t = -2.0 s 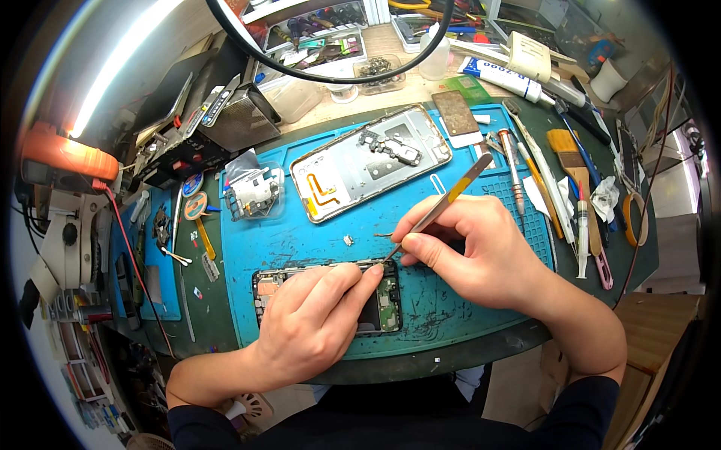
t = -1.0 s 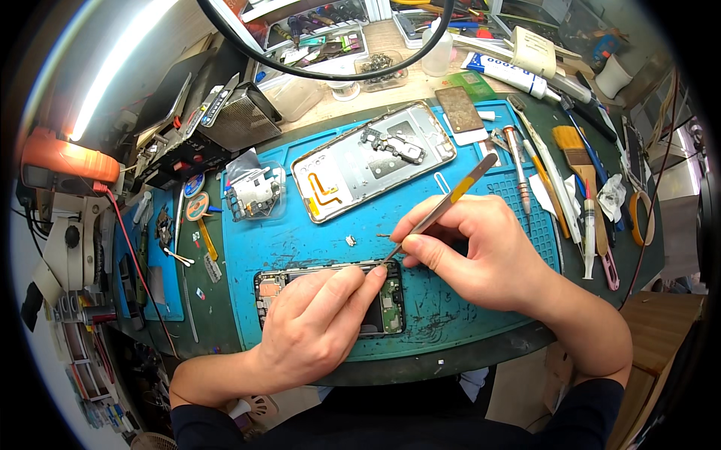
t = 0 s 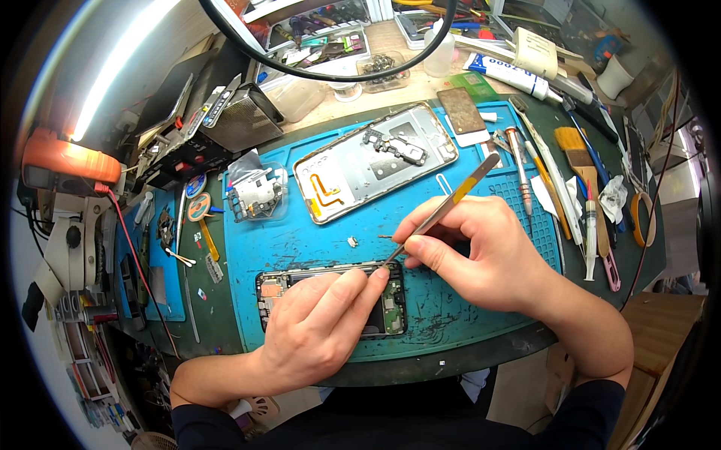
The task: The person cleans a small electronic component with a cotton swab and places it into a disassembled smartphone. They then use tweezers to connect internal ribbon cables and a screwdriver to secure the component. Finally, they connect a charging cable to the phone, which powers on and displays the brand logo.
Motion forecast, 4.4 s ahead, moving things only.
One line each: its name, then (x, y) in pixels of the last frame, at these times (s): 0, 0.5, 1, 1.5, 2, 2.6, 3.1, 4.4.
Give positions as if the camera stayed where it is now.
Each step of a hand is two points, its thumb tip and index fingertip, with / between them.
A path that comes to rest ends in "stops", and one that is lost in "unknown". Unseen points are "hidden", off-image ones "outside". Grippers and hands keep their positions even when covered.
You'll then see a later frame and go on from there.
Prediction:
left hand: (357, 312)/(375, 272) (357, 315)/(376, 272) (359, 310)/(375, 272) (342, 312)/(378, 272) (340, 314)/(379, 273) (356, 308)/(377, 271) (355, 309)/(376, 270) (376, 303)/(391, 265)
right hand: (412, 245)/(404, 238) (415, 244)/(403, 238) (412, 241)/(403, 238) (413, 244)/(404, 239) (411, 248)/(405, 241) (413, 244)/(409, 241) (414, 245)/(410, 242) (477, 162)/(482, 141)

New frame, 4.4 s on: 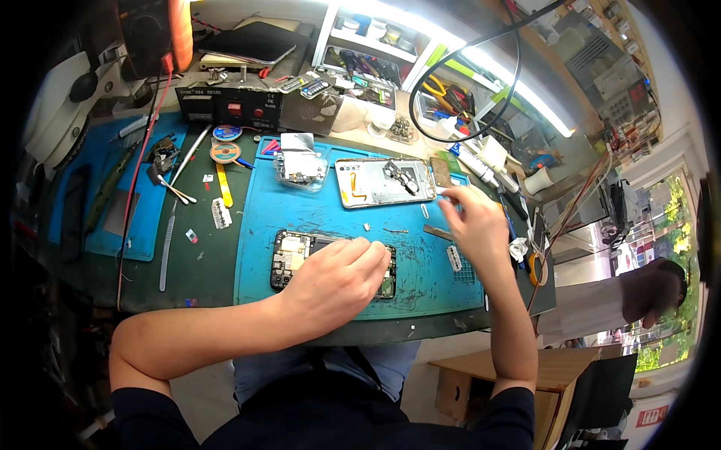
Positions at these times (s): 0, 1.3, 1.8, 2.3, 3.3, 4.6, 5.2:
small black speaker module: (401, 177) (384, 239) (389, 261) (409, 268) (389, 271) stops
left hand: (362, 281)/(383, 252) (366, 236)/(370, 228) (371, 254)/(383, 234) (352, 305)/(376, 290) (352, 313)/(386, 296) (338, 314)/(383, 290) (344, 309)/(385, 285)
right hand: (442, 206)/(448, 195) (399, 247)/(405, 233) (396, 270)/(396, 227) (414, 267)/(413, 240) (388, 275)/(389, 246) (403, 283)/(391, 254) (468, 206)/(478, 209)

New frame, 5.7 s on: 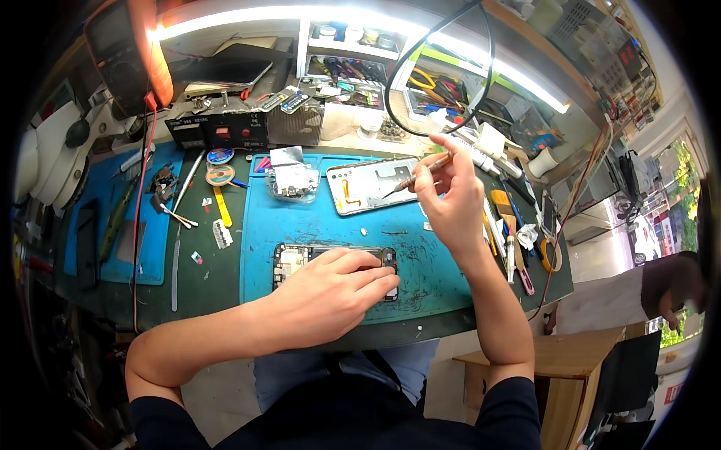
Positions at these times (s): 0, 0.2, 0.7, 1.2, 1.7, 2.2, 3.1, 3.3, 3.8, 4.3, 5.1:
precision screwdriver: (418, 174) (421, 173) (420, 186) (409, 204) (392, 209) (402, 205) (449, 222) (465, 230) (436, 259) (429, 262) (423, 260)
left hand: (367, 301)/(391, 278) (358, 286)/(390, 269) (343, 226)/(350, 202) (344, 236)/(346, 221) (334, 230)/(339, 219) (342, 231)/(340, 226) (371, 287)/(379, 242) (360, 328)/(390, 289) (355, 325)/(391, 289) (352, 310)/(391, 291) (349, 306)/(391, 289)
right hand: (420, 169)/(434, 135) (424, 168)/(438, 139) (422, 183)/(436, 146) (404, 206)/(420, 161) (390, 210)/(398, 168) (401, 207)/(414, 165) (441, 224)/(469, 171) (462, 229)/(486, 181) (421, 268)/(430, 225) (412, 282)/(419, 234) (412, 265)/(418, 218)

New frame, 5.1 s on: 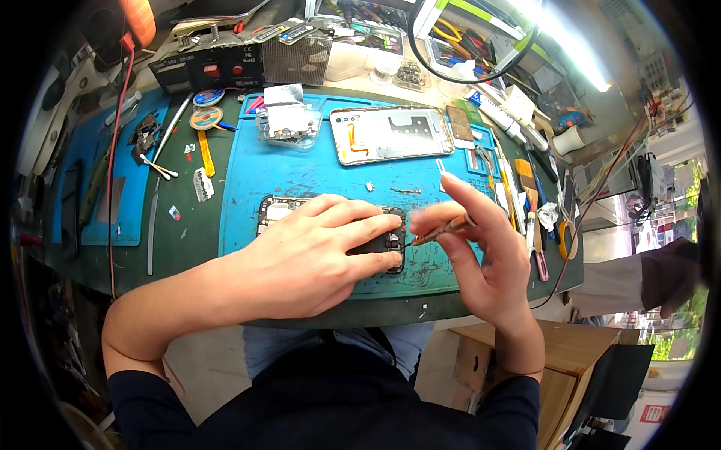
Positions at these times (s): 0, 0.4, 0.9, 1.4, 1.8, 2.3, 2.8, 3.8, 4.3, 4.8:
precision screwdriver: (442, 229) (442, 229) (443, 231) (440, 230) (436, 129) (429, 149) (442, 164) (442, 215) stops
left hand: (346, 275)/(396, 259) (349, 272)/(398, 259) (349, 272)/(396, 259) (352, 272)/(396, 259) (358, 272)/(394, 255) (356, 183)/(357, 164) (363, 188)/(362, 185) (367, 226)/(393, 213) (362, 233)/(393, 212) (353, 246)/(387, 219)
right hand: (425, 233)/(441, 176) (435, 234)/(442, 181) (436, 232)/(442, 180) (438, 229)/(444, 175) (441, 126)/(458, 98) (437, 144)/(462, 107) (444, 166)/(474, 119) (439, 215)/(431, 168) (429, 217)/(435, 157) (429, 214)/(434, 155)

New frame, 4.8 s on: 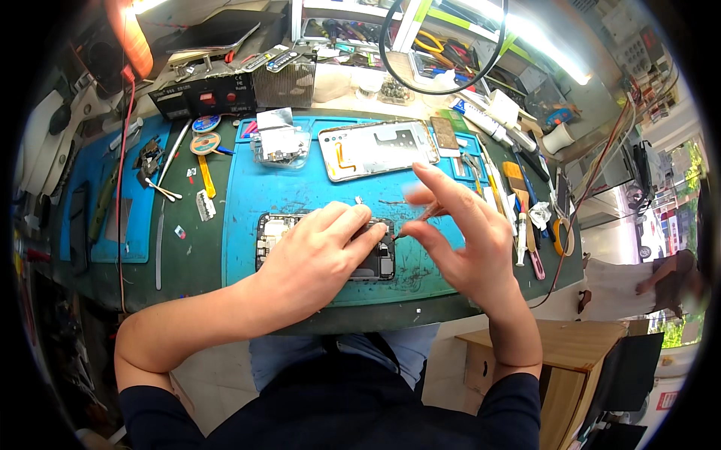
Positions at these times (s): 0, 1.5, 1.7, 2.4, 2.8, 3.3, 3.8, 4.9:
precision screwdriver: (424, 217) (462, 204) (464, 219) stops
white charging cable: hidden hidden hidden (569, 181) (567, 172) (595, 249) (482, 279) (457, 274)
left hand: (347, 257)/(377, 229) (347, 249)/(383, 225) (337, 256)/(382, 228) (336, 223)/(377, 200) (332, 202)/(368, 172) (386, 265)/(431, 233) (461, 336)/(465, 331) (412, 293)/(427, 256)
right hand: (413, 221)/(411, 166) (454, 207)/(459, 186) (478, 229)/(485, 208) (541, 306)/(540, 298) (573, 175)/(580, 168) (560, 300)/(552, 304) (485, 340)/(465, 322) (445, 288)/(444, 281)

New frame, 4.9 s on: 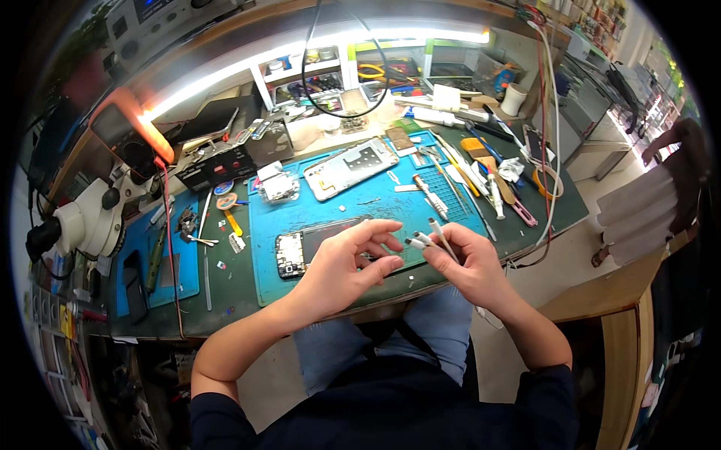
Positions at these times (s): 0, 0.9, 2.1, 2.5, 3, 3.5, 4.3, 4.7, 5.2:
white charging cable: (439, 242) (505, 263) (496, 279) (499, 275) (502, 269) (503, 267) (503, 268) (505, 265) (449, 256)
left hand: (397, 262)/(402, 232) (382, 354)/(381, 342) (326, 289)/(335, 217) (328, 287)/(336, 214) (335, 283)/(342, 213) (337, 280)/(346, 209) (340, 279)/(347, 208) (341, 278)/(348, 209) (353, 272)/(350, 214)
right hand: (426, 253)/(428, 250) (420, 240)/(415, 219) (403, 252)/(406, 247) (403, 258)/(409, 254) (402, 255)/(408, 252) (406, 251)/(412, 253) (401, 256)/(407, 254) (397, 252)/(399, 240) (431, 200)/(431, 188)

